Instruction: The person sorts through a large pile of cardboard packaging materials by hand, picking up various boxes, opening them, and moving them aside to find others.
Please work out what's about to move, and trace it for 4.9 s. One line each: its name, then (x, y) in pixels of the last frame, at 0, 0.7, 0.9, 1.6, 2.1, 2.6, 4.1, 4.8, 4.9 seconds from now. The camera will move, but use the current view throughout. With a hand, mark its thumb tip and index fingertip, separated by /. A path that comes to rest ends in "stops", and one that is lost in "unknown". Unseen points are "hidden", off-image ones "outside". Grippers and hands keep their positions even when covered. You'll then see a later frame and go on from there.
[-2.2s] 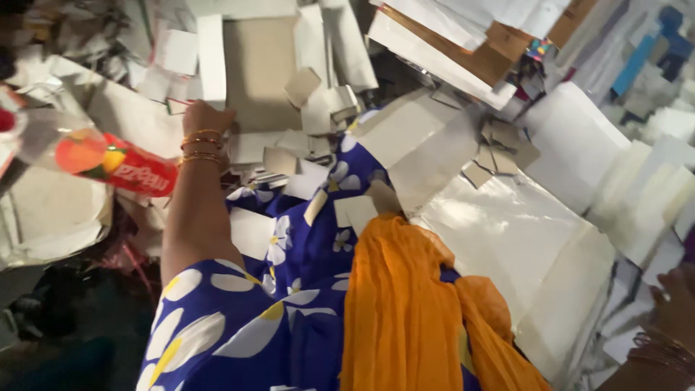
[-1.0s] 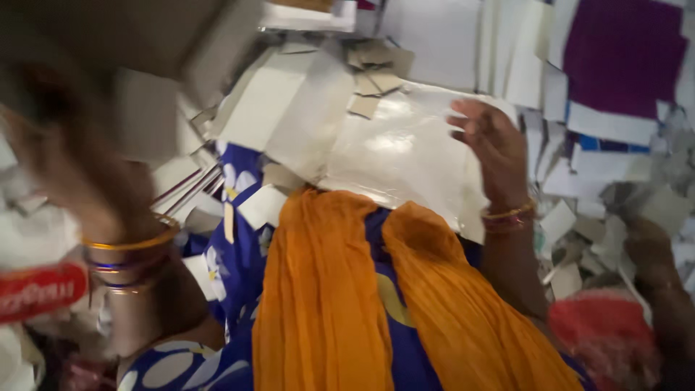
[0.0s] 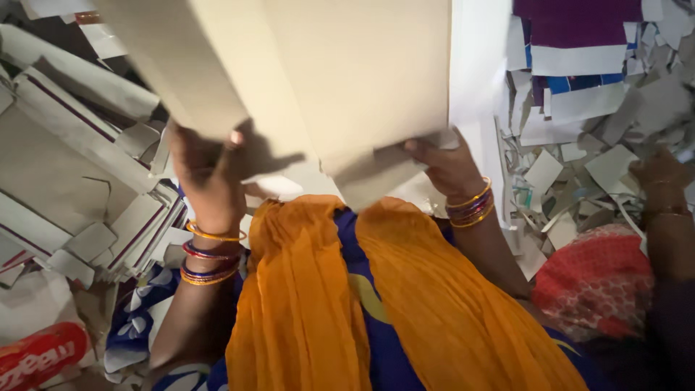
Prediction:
grey and pink Jasmine box: (320, 76) (326, 77) (356, 76) (499, 53) (289, 87) (321, 88) (373, 78) (417, 65) (417, 62)
small cardboard flap: hidden hidden (327, 169) (250, 164) hidden hidden hidden hidden hidden
left hand: (233, 135)/(182, 103) (232, 133)/(196, 93) (263, 147)/(240, 115) (257, 163)/(231, 116) (311, 140)/(305, 113) (293, 153)/(267, 129) (209, 114)/(233, 84) (279, 144)/(267, 115) (296, 177)/(283, 130)
right hand: (412, 141)/(415, 129) (441, 115)/(441, 89) (454, 92)/(472, 72) (559, 74)/(581, 60) (349, 190)/(339, 149) (351, 202)/(356, 203) (434, 155)/(424, 151) (490, 118)/(526, 97) (486, 118)/(511, 103)

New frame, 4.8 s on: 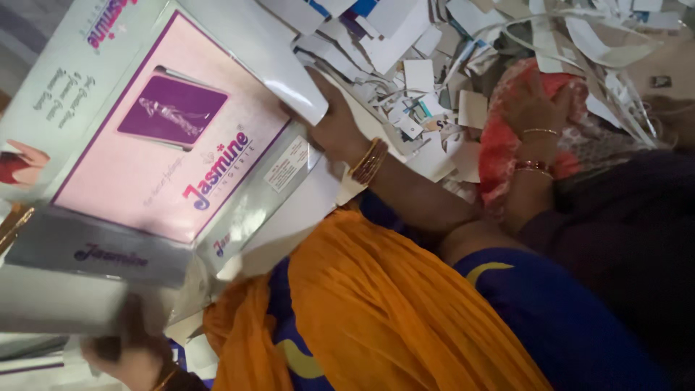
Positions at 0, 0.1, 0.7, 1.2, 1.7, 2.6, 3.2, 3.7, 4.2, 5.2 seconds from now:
grey and pink Jasmine box: (174, 136) (166, 138) (161, 180) (135, 182) (153, 157) (160, 214) (166, 218) (167, 215) (165, 194) (174, 207)
grey and pink Jasmine box: outside outside outside outside outside outside outside outside outside (307, 118)
left hand: (135, 303)/(102, 292) (165, 322)/(114, 300) (163, 315)/(141, 300) (166, 324)/(158, 311) (167, 324)/(154, 316) (51, 368)/outside outside outside unknown
right hand: (285, 106)/(294, 63) (283, 109)/(295, 74) (271, 137)/(276, 106) (269, 133)/(270, 104) (283, 112)/(283, 98) (234, 265)/(207, 249) (235, 255)/(210, 244) (236, 258)/(208, 247) (220, 244)/(198, 240) (233, 223)/(214, 231)

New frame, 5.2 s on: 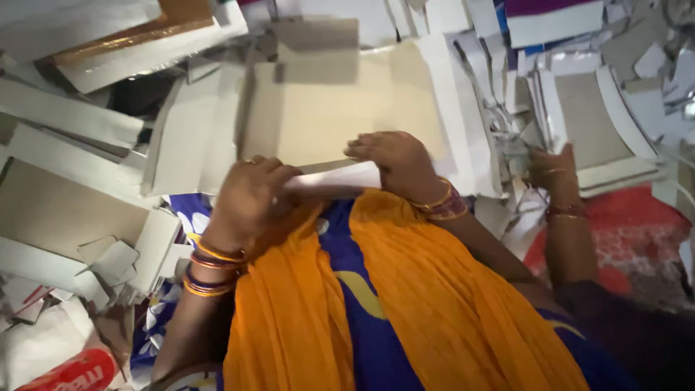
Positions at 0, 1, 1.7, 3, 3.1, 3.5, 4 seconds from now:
grey and pink Jasmine box: (342, 114) (315, 64) (286, 56) outside outside outside outside
left hand: (305, 202)/(299, 178) (202, 162)/(186, 140) (218, 142)/(200, 129) (38, 150)/(10, 132) (29, 167)/(2, 150) (25, 183)/(11, 171) outside
right hand: (365, 161)/(347, 156) (517, 110)/(446, 95) (378, 104)/(383, 85) outside outside (524, 20)/(535, 26) (397, 137)/(394, 93)

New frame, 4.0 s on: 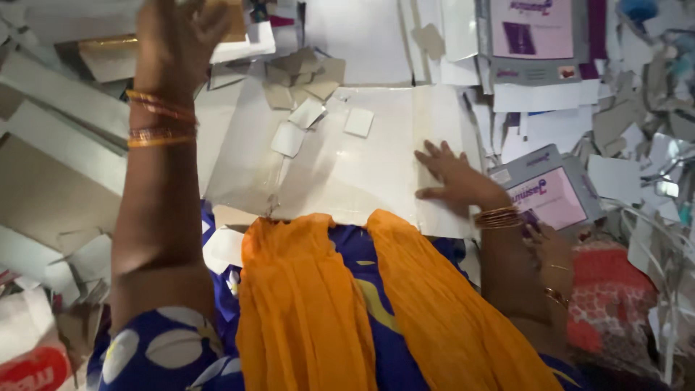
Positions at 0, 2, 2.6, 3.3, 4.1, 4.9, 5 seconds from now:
grey and pink Jasmine box: (49, 193) hidden (401, 128) (393, 86) (389, 97) (354, 107) (345, 119)
right hand: (418, 187)/(420, 147) (393, 185)/(390, 150) (487, 150)/(463, 147) (458, 164)/(442, 167) (419, 194)/(396, 167) (392, 145)/(343, 141) (385, 203)/(357, 217)

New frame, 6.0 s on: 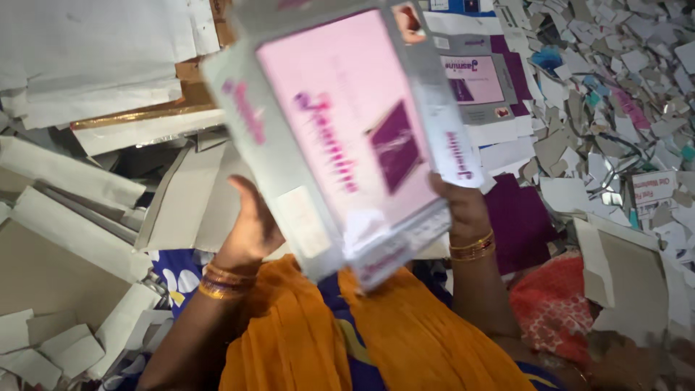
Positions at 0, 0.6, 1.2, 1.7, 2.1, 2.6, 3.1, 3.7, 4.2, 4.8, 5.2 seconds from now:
grey and pink Jasmine box: (347, 125) (327, 129) (276, 101) (338, 117) (333, 138) (397, 134) (403, 198) (417, 197) (360, 140) (327, 127) (369, 111)
left hand: (237, 181)/(306, 168) (269, 189)/(262, 173) (244, 189)/(240, 179) (173, 212)/(242, 165) (264, 199)/(265, 186) (153, 241)/(133, 145) (221, 288)/(281, 209) (272, 290)/(291, 246) (266, 168)/(265, 156) (293, 209)/(294, 205) (278, 215)/(272, 201)
right hand: (439, 174)/(436, 161) (426, 173)/(440, 148) (368, 254)/(345, 217) (414, 165)/(412, 165) (411, 188)/(415, 175) (449, 183)/(454, 173) (474, 200)/(487, 162) (498, 203)/(505, 191) (486, 126)/(497, 124) (431, 175)/(406, 150) (406, 244)/(394, 190)

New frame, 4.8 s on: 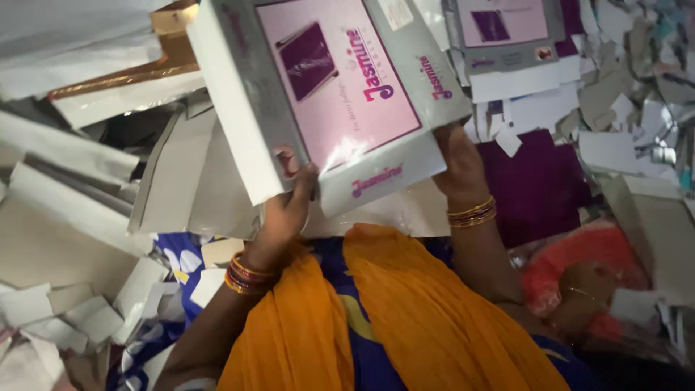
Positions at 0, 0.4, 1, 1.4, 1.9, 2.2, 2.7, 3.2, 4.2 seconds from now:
grey and pink Jasmine box: (339, 81) (391, 57) (456, 115) (438, 111) (487, 39) (619, 44) (510, 3) (407, 26) (407, 26)
flattened white and brown cardboard box: (54, 244) (54, 244) (54, 244) (54, 244) (54, 244) (54, 244) (54, 244) (54, 244) outside
left hand: (304, 171)/(305, 166) (288, 176)/(281, 161) (317, 214)/(322, 182) (313, 187)/(308, 173) (344, 149)/(337, 120) (304, 158)/(296, 113) (101, 217)/(73, 193) (131, 242)/(43, 247) (49, 275)/(10, 260)
right hand: (459, 132)/(429, 101) (426, 210)/(414, 149) (467, 200)/(463, 167) (466, 164)/(474, 149) (496, 145)/(508, 135) (592, 73)/(588, 63) (528, 56)/(533, 62) (385, 162)/(374, 124) (367, 167)/(365, 127)

